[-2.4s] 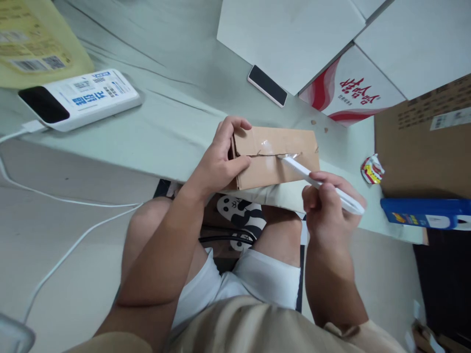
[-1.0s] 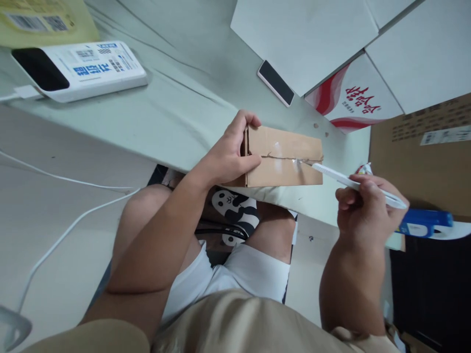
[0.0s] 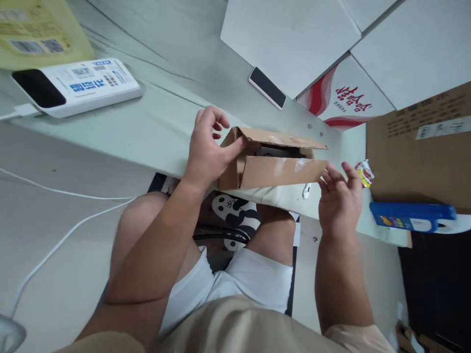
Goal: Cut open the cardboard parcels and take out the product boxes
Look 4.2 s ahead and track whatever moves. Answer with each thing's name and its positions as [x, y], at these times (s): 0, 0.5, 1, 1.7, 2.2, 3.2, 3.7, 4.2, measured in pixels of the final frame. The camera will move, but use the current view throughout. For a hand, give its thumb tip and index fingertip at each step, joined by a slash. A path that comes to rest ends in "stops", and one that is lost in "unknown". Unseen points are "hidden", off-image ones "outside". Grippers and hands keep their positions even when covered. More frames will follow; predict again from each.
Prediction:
brown cardboard parcel: [271, 161] [276, 178] [283, 184] [285, 192] [286, 175] [288, 176] [286, 116] [293, 117]
white and teal product box: hidden [276, 192] [276, 192] [276, 192] [258, 194] [304, 197] [327, 121] [439, 261]
left hand: [250, 140]/[229, 132] [263, 138]/[239, 148] [266, 148]/[251, 150] [273, 167]/[264, 177] [270, 171]/[246, 174] [274, 172]/[256, 176] [229, 118]/[238, 104] [253, 134]/[252, 134]
right hand: [340, 182]/[343, 169] [317, 220]/[313, 215] [335, 226]/[313, 214] [282, 211]/[271, 185] [248, 188]/[234, 184] [322, 196]/[287, 191] [322, 123]/[311, 103] [375, 277]/[335, 247]

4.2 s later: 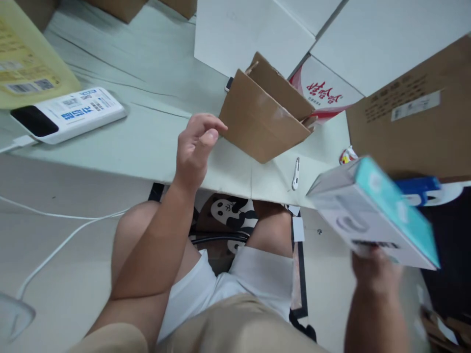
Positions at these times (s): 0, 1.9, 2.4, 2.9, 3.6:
white and teal product box: [374, 212] [381, 223] [357, 171] [370, 112] [370, 112]
left hand: [217, 133]/[222, 134] [244, 192]/[243, 184] [238, 174]/[237, 162] [233, 176]/[231, 163] [240, 176]/[237, 163]
right hand: [351, 246]/[315, 225] [337, 213]/[333, 204] [338, 172]/[327, 177] unknown

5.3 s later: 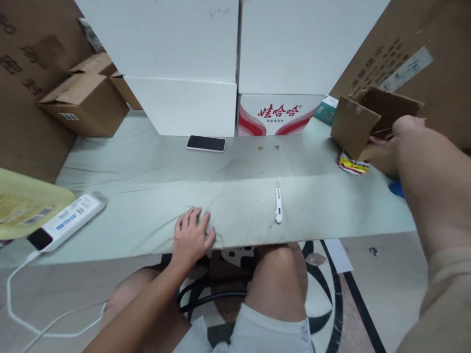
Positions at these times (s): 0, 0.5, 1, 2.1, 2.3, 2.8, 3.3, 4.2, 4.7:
brown cardboard parcel: hidden [357, 115] [334, 121] stops
brown cardboard parcel with small label: [85, 104] [85, 104] [85, 104] [85, 104] [92, 99] [104, 91] [121, 110] [155, 150] [224, 221]
left hand: [210, 227]/[208, 214] [207, 228]/[205, 216] [210, 230]/[208, 216] [169, 211]/[171, 218] [144, 209]/[134, 224] [138, 204]/[125, 220] [145, 203]/[134, 217] [70, 209]/[79, 214] [167, 192]/[172, 198]

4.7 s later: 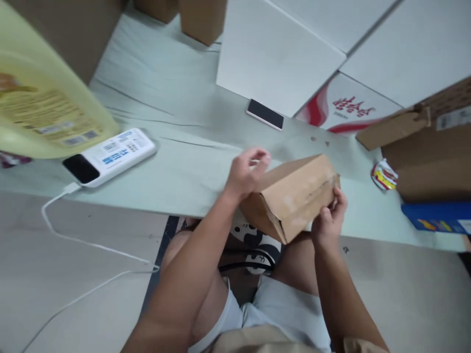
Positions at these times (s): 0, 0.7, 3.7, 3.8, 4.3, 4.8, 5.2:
white utility knife: hidden hidden [385, 204] [387, 206] [410, 204] [407, 203] [364, 195]
brown cardboard parcel with small label: [291, 198] [286, 169] [303, 199] [303, 200] [297, 186] [280, 169] [262, 162]
left hand: [265, 152]/[265, 160] [276, 167]/[276, 133] [314, 213]/[314, 182] [316, 213]/[308, 181] [308, 202]/[300, 169] [303, 187]/[289, 155] [301, 163]/[275, 155]
right hand: [320, 207]/[330, 189] [311, 190]/[322, 180] [345, 194]/[357, 205] [351, 192]/[358, 203] [407, 191]/[404, 194] [408, 192]/[399, 191] [363, 181]/[345, 179]

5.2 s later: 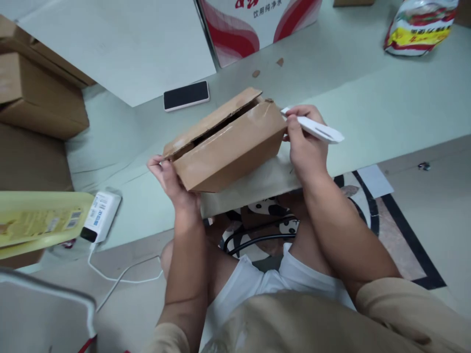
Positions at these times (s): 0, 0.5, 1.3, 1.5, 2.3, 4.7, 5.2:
white utility knife: [313, 126] [280, 131] stops
brown cardboard parcel with small label: [224, 143] [210, 158] [214, 172] [222, 170] [223, 157] [135, 152] [135, 137]
yellow snack box: hidden hidden [215, 180] [215, 180] [215, 180] hidden [244, 110]
left hand: [165, 166]/[161, 163] [160, 160]/[157, 162] [93, 213]/[179, 193] [112, 211]/[166, 197] [151, 158]/[174, 154] [107, 225]/[68, 177] [98, 192]/[121, 170]
right hand: [287, 115]/[280, 119] [282, 142]/[274, 125] [289, 163]/[252, 172] [281, 132]/[299, 139] [268, 134]/[266, 142] unknown

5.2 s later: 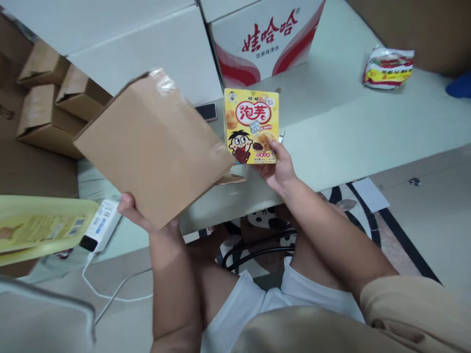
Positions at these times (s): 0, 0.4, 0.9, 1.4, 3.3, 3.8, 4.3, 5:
brown cardboard parcel with small label: [155, 147] [165, 150] [178, 153] [152, 143] stops
yellow snack box: [252, 126] [277, 110] [250, 120] [244, 129] [324, 129] [340, 99] [327, 35] [327, 35]
right hand: [266, 138]/[256, 138] [290, 129]/[270, 133] [268, 133]/[256, 139] [261, 141]/[254, 145] [332, 150]/[335, 134] [336, 125]/[349, 105] [315, 92]/[315, 85] [308, 174]/[314, 155]

